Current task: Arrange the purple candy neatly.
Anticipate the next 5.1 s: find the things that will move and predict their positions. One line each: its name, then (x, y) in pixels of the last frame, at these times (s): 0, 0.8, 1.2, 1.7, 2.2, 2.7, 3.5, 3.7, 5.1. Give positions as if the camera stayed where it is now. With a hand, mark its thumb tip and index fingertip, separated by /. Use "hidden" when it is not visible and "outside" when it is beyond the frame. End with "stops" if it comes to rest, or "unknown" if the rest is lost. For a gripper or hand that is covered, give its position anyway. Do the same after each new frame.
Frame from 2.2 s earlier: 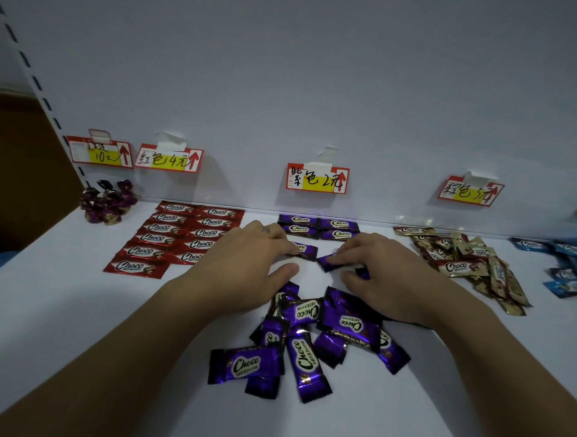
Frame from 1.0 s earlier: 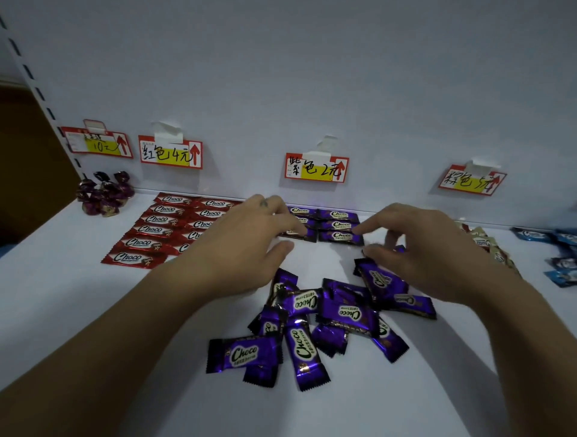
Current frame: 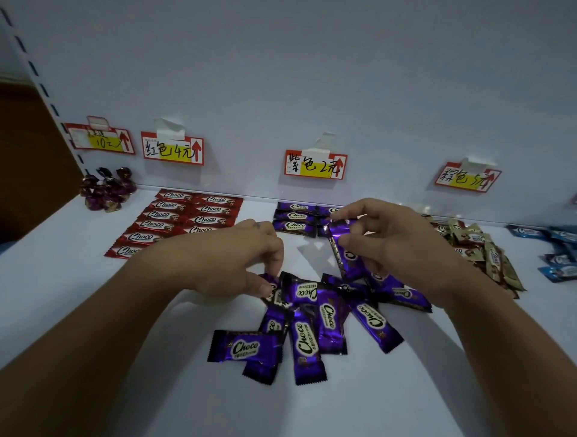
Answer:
purple Choco candy packet: (270, 288) (279, 242) (283, 247) (284, 247) (296, 243) (300, 240) (301, 236) stops
purple Choco candy packet: (347, 250) (325, 234) (334, 240) (333, 249) (333, 245) stops
purple Choco candy packet: (305, 292) (305, 292) (305, 292) (305, 292) (305, 292) (305, 292) (305, 292) (307, 292) (295, 257)
purple Choco candy packet: (347, 287) (347, 287) (347, 287) (347, 287) (347, 287) (347, 287) (347, 287) (342, 281) (344, 252)
left hand: (277, 292)/(280, 278) (268, 228)/(285, 223) (273, 236)/(276, 231) (288, 252)/(296, 245) (293, 238)/(306, 230) (300, 234)/(301, 232) (313, 265)/(322, 253) (320, 290)/(334, 272) (295, 236)/(309, 244)
right hand: (338, 236)/(332, 222) (342, 241)/(346, 231) (350, 235)/(346, 231) (332, 245)/(322, 238) (330, 240)/(323, 235) (335, 238)/(328, 233) (362, 260)/(358, 249) (335, 285)/(322, 264) (353, 230)/(354, 233)

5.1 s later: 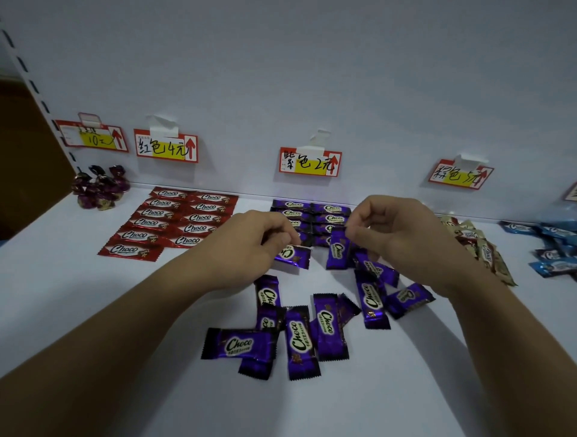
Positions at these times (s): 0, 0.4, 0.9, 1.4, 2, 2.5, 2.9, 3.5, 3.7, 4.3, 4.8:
purple Choco candy packet: (289, 255) (291, 247) (298, 248) (292, 259) (284, 249) (284, 248) (279, 234) (277, 219) (280, 237) (286, 257) (288, 258)
purple Choco candy packet: (338, 250) (333, 248) (331, 246) (342, 227) (329, 251) (328, 237) (318, 233) (329, 228) (340, 238) (331, 258) (323, 262)
left hand: (290, 234)/(304, 242) (290, 228)/(300, 231) (300, 236)/(306, 219) (295, 229)/(300, 219) (281, 238)/(278, 240) (281, 240)/(282, 240) (288, 228)/(286, 230) (284, 226)/(284, 174) (293, 242)/(295, 235) (284, 256)/(290, 239) (295, 257)/(298, 254)
right hand: (347, 227)/(348, 231) (344, 225)/(336, 226) (345, 227)/(341, 227) (365, 210)/(342, 197) (345, 235)/(330, 236) (343, 227)/(332, 228) (334, 228)/(315, 210) (335, 226)/(338, 208) (346, 230)/(331, 213) (329, 257)/(319, 252) (329, 259)/(320, 254)

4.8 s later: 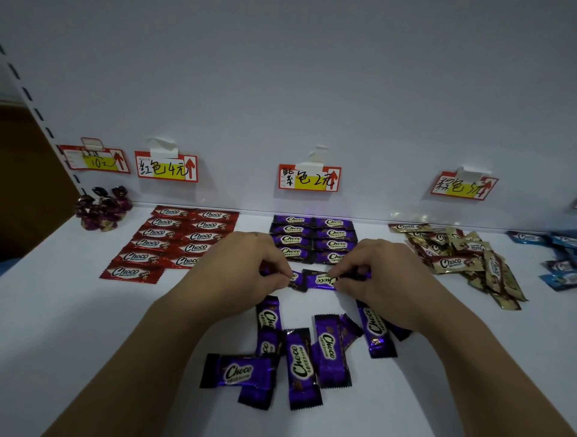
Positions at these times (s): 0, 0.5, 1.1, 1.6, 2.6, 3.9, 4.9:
purple Choco candy packet: (325, 281) (341, 284) (334, 286) (332, 271) stops
purple Choco candy packet: (268, 318) (268, 318) (268, 318) (268, 318) (275, 329) (287, 295) (290, 292)
purple Choco candy packet: (330, 349) (330, 349) (330, 349) (330, 349) (338, 332) (332, 311) (343, 290)
left hand: (296, 276)/(299, 273) (291, 275)/(294, 272) (292, 272)/(300, 269) (294, 265)/(303, 261) (272, 329)/(275, 311) (287, 281)/(286, 277) (292, 293)/(298, 285)
right hand: (331, 278)/(321, 272) (340, 272)/(331, 264) (335, 288)/(328, 282) (332, 271)/(330, 268) (328, 299)/(329, 306) (331, 305)/(327, 289) (334, 276)/(344, 278)

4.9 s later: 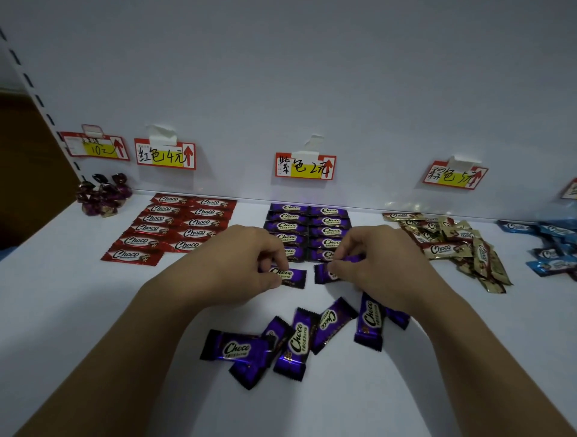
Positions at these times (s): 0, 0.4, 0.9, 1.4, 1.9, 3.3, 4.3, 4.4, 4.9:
purple Choco candy packet: (284, 276) (282, 276) (287, 270) (310, 272) hidden (291, 267) hidden hidden (283, 269)
purple Choco candy packet: hidden hidden hidden (372, 280) (372, 280) (372, 280) (372, 280) (372, 280) (400, 300)
purple Choco candy packet: hidden hidden hidden (372, 250) (382, 266) hidden (423, 293) (423, 293) (428, 295)
left hand: (285, 276)/(292, 269) (287, 278)/(294, 268) (285, 268)/(290, 263) (332, 271)/(341, 257) (353, 279)/(368, 264) (299, 266)/(308, 252) (328, 270)/(337, 256) (349, 275)/(362, 264) (395, 296)/(398, 292)
right hand: (326, 260)/(335, 262) (320, 279)/(313, 266) (322, 273)/(313, 264) (368, 254)/(356, 241) (380, 266)/(372, 247) (343, 270)/(341, 254) (370, 251)/(362, 247) (390, 255)/(381, 248) (404, 287)/(395, 263)

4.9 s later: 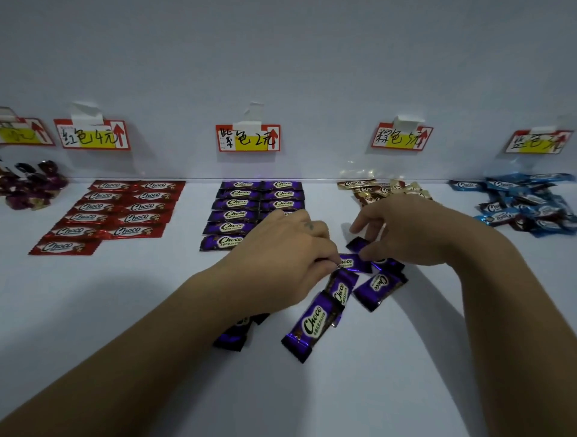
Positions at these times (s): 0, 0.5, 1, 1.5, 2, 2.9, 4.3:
purple Choco candy packet: (350, 263) (338, 270) (267, 233) (225, 253) (225, 269) (222, 267) (229, 260)
purple Choco candy packet: (374, 255) (380, 258) (325, 227) (283, 241) (286, 246) (282, 261) (282, 255)
left hand: (340, 259)/(347, 255) (336, 279)/(345, 251) (260, 225)/(262, 222) (216, 240)/(218, 246) (219, 252)/(221, 255) (221, 269)/(223, 267) (237, 255)/(246, 240)
right hand: (356, 250)/(348, 228) (357, 235)/(361, 241) (321, 204)/(323, 213) (294, 221)/(300, 230) (304, 232)/(313, 243) (281, 267)/(278, 259) (279, 259)/(263, 251)

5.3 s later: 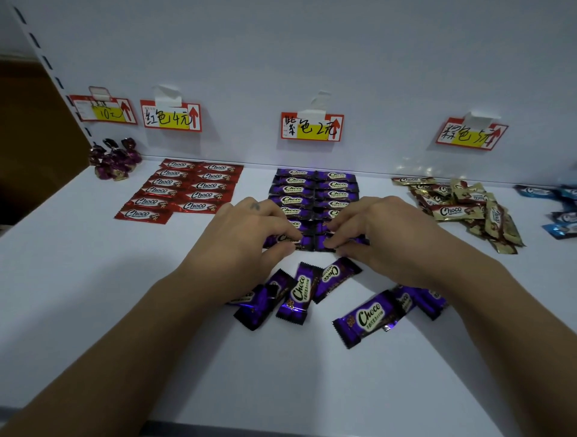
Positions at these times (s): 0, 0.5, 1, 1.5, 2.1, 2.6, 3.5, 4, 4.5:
purple Choco candy packet: (300, 292) (302, 292) (313, 303) (318, 284) (294, 264) (286, 266) (290, 265) (288, 260) (289, 261)
purple Choco candy packet: (334, 277) (334, 276) (351, 283) (361, 257) (349, 280) (344, 279) (338, 278) (333, 273) (336, 266)
left hand: (298, 238)/(306, 231) (300, 297)/(320, 272) (321, 323)/(333, 300) (324, 286)/(328, 270) (304, 248)/(314, 238) (281, 267)/(296, 252) (288, 269)/(300, 263) (284, 261)/(297, 258) (284, 260)/(296, 257)
right hand: (334, 246)/(317, 241) (317, 290)/(294, 262) (343, 300)/(328, 272) (355, 251)/(370, 256) (339, 281)/(340, 272) (339, 293)/(334, 267) (337, 290)/(350, 275) (333, 277)/(337, 272) (327, 272)/(322, 261)

